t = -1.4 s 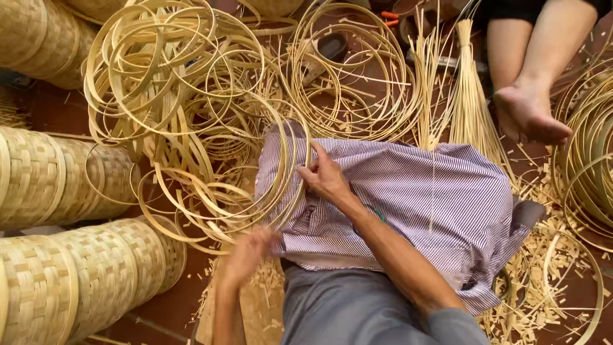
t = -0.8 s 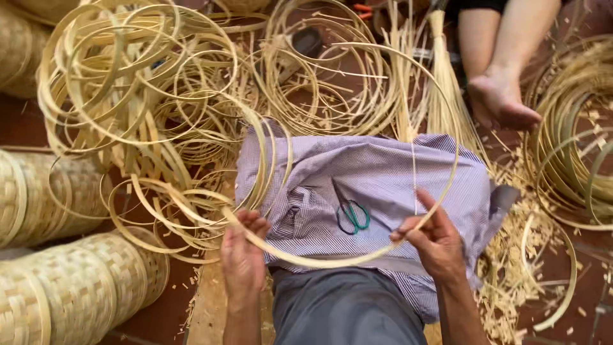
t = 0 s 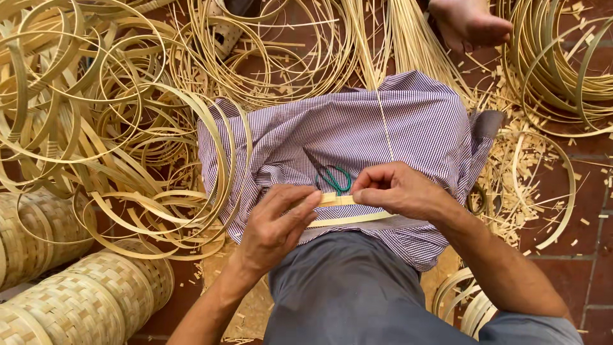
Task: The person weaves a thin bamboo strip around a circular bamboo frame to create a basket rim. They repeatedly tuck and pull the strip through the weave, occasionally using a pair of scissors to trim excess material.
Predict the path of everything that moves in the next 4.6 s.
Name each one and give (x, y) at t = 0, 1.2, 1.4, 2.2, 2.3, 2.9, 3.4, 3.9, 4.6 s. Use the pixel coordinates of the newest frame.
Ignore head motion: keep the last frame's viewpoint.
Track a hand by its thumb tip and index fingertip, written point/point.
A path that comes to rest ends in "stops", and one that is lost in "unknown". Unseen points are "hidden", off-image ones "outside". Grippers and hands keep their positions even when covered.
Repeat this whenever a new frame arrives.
flat bamboo hoop: (330, 209) (350, 201) (351, 200) (332, 204) (333, 204) (346, 203) (345, 193) (329, 198) (328, 193)
thin bamboo binding strip: (384, 120) (381, 131) (372, 130) (346, 128) (347, 112) (296, 217) (334, 232) (309, 148) (373, 118)
left hand: (313, 213)/(319, 193) (337, 202)/(344, 190) (337, 205)/(345, 192) (330, 202)/(341, 189) (331, 202)/(341, 189) (340, 200)/(343, 187) (335, 180)/(328, 167) (331, 184)/(332, 187) (317, 182)/(319, 181)
right hand: (355, 196)/(354, 199) (381, 167)/(377, 160) (359, 161)/(366, 159) (356, 203)/(350, 181) (353, 198)/(352, 182) (347, 162)/(353, 157) (342, 211)/(341, 203) (346, 165)/(344, 153) (356, 136)/(355, 133)

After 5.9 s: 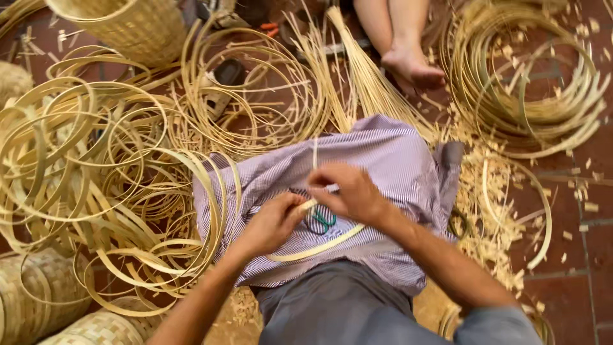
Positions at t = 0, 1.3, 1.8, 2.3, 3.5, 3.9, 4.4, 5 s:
green-handled scissors: (319, 217) (319, 217) (319, 217) (319, 217) (319, 217) (310, 201) (315, 205) (327, 206)
flat bamboo hoop: (316, 228) (303, 236) (333, 230) (355, 250) (344, 253) (232, 250) (260, 228) (323, 218)
thin bamboo binding strip: (315, 165) (349, 175) (337, 187) (422, 248) (367, 189) (267, 175) (299, 176) hidden
left hand: (306, 205)/(305, 198) (306, 161)/(313, 146) (314, 190)/(317, 184) (311, 225)/(314, 230) (286, 221)/(298, 208) (250, 187)/(255, 181) (283, 186)/(287, 185) (275, 202)/(274, 186)
right hand: (306, 196)/(307, 182) (319, 161)/(322, 154) (351, 178)/(349, 178) (334, 225)/(335, 215) (321, 221)/(317, 215) (315, 209)/(314, 193) (315, 219)/(309, 189) (352, 152)/(338, 149)

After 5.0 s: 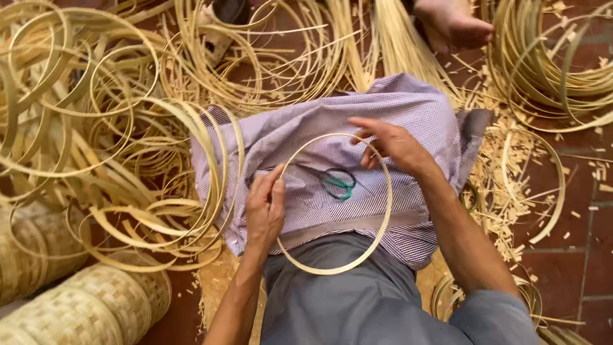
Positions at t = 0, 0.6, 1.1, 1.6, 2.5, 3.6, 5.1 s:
flat bamboo hoop: (333, 203) (330, 212) (47, 161) hidden hidden hidden hidden
flat bamboo hoop: hidden hidden hidden (207, 194) (291, 227) (293, 206) (337, 198)
thin bamboo binding strip: hidden hidden hidden hidden hidden (336, 16) (348, 118)
left hand: (282, 184)/(281, 165) (262, 193)/(261, 179) (88, 229)/(46, 235) (172, 277)/(186, 259) (255, 225)/(252, 207) (265, 206)/(266, 192) (327, 198)/(334, 185)
right hand: (372, 131)/(355, 125) (354, 168)/(342, 154) (292, 144)/(289, 140) (257, 141)/(253, 106) (318, 200)/(325, 206) (333, 41)/(325, 31) (345, 181)/(344, 151)

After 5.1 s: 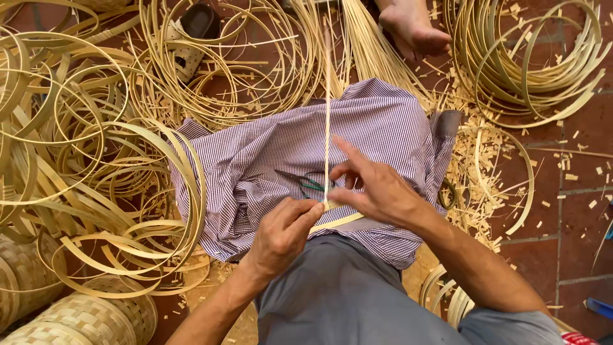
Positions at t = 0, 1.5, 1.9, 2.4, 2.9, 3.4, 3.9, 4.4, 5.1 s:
flat bamboo hoop: (324, 216) (329, 216) (312, 220) (321, 214) (310, 226) (328, 221) (328, 221) (298, 259) (369, 254)
thin bamboo binding strip: (328, 134) (261, 156) (341, 260) (333, 264) (317, 233) (313, 187) (298, 170) (310, 178) (321, 207)
left hand: (313, 216)/(320, 204) (309, 210)/(309, 194) (318, 202)/(319, 193) (314, 205)/(313, 206) (311, 208)/(313, 197) (320, 213)/(319, 198) (316, 215)/(308, 200) (289, 179)/(300, 164) (312, 213)/(312, 206)
right hand: (331, 198)/(326, 167) (299, 186)/(306, 185) (321, 214)/(317, 200) (330, 210)/(315, 204) (311, 201)/(306, 179) (309, 181)/(308, 158) (306, 188)/(307, 185) (312, 183)/(315, 173) (323, 209)/(332, 198)

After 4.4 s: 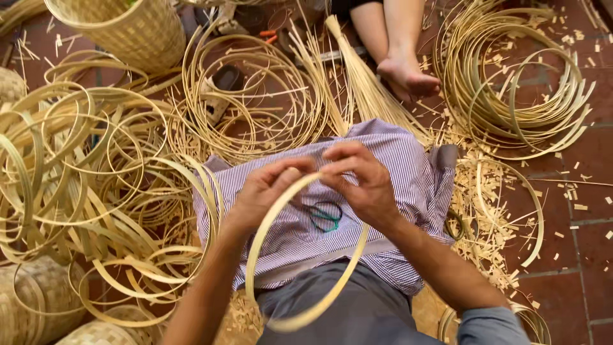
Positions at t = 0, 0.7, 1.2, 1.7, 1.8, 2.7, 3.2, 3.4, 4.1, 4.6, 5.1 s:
green-handled scissors: (321, 215) (321, 215) (321, 215) (321, 206) (316, 199) (305, 204) (307, 203) (314, 202) (334, 207) stops
flat bamboo hoop: (307, 249) (372, 241) (368, 252) (340, 249) (329, 244) (235, 262) (244, 266) (250, 262) (305, 226) (74, 197) hidden
thin bamboo binding strip: (321, 174) (329, 195) (319, 217) (309, 203) (299, 197) (282, 178) (282, 177) hidden hidden hidden hidden
left hand: (303, 176)/(313, 166) (322, 205)/(322, 201) (323, 235)/(318, 231) (282, 215)/(285, 209) (276, 209)/(279, 202) (264, 190)/(270, 185) (266, 190)/(271, 185) (267, 190)/(271, 185) (253, 214)/(249, 199) (105, 229)/(80, 230) (143, 310)/(168, 285)
right hand: (323, 179)/(325, 170) (332, 199)/(339, 186) (329, 215)/(327, 206) (322, 198)/(318, 175) (319, 201)/(318, 186) (309, 221)/(303, 191) (309, 218)/(304, 188) (317, 219)/(321, 202) (329, 175)/(314, 169) (273, 160)/(267, 155) (210, 168)/(207, 146)

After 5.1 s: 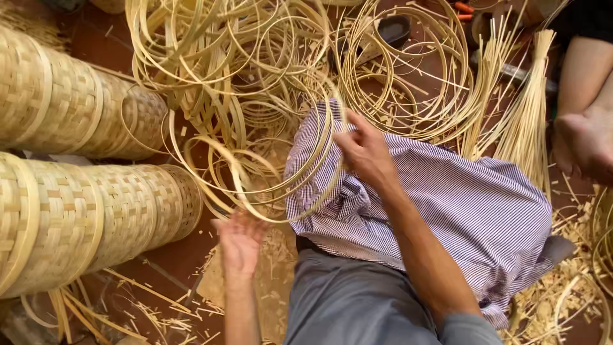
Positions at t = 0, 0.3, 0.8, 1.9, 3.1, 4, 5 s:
flat bamboo hoop: (285, 158) (335, 190) (329, 218) (391, 252) (394, 257) (404, 238) (459, 254)
thin bamboo binding strip: hidden hidden hidden hidden hidden (476, 117) (506, 177)
left hand: (214, 220)/(234, 209) (264, 221)/(257, 205) (255, 227)/(255, 210) (383, 262)/(400, 241) (377, 234)/(381, 225) (375, 223)/(378, 217) (440, 252)/(458, 245)
right hand: (339, 139)/(344, 116) (395, 206)/(407, 172) (419, 147)/(425, 127) (396, 249)/(395, 248) (457, 145)/(458, 140) (462, 126)/(458, 139) (455, 226)/(457, 217)

